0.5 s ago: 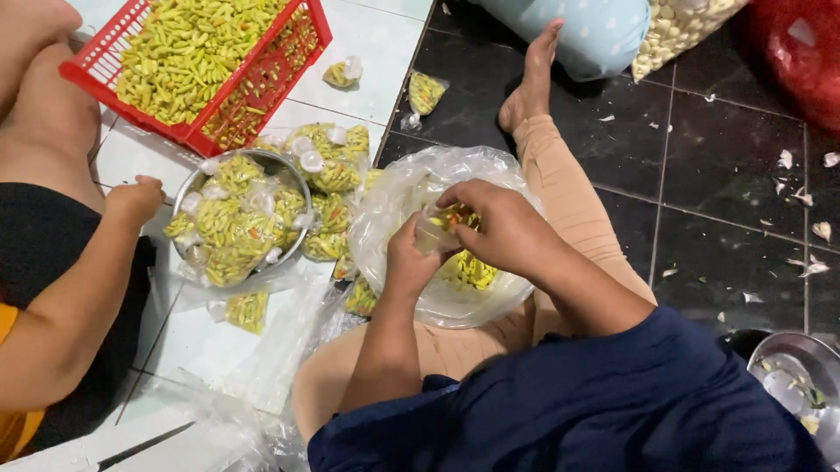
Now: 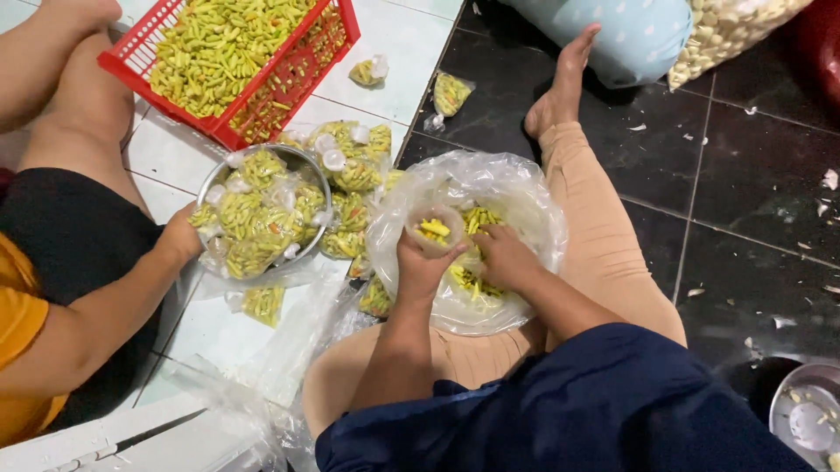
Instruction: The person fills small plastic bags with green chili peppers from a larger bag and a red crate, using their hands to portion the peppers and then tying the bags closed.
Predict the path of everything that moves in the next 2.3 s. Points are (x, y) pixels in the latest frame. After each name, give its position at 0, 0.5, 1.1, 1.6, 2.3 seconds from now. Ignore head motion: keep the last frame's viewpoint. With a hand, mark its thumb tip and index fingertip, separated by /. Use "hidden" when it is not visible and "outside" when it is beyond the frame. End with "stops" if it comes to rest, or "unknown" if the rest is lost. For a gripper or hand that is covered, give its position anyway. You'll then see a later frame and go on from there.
small clear plastic bag: (434, 231) (423, 231) (429, 232) (466, 238) (462, 239)
handful of green chili peppers: hidden hidden (501, 268) (500, 198) (479, 223)
left hand: (469, 249)/(436, 222) (462, 248)/(424, 217) (467, 250)/(428, 217) (486, 258)/(466, 224) (492, 259)/(464, 229)
right hand: (485, 268)/(473, 240) (455, 292)/(460, 261) (495, 255)/(487, 243) (502, 191)/(508, 177) (484, 226)/(480, 220)

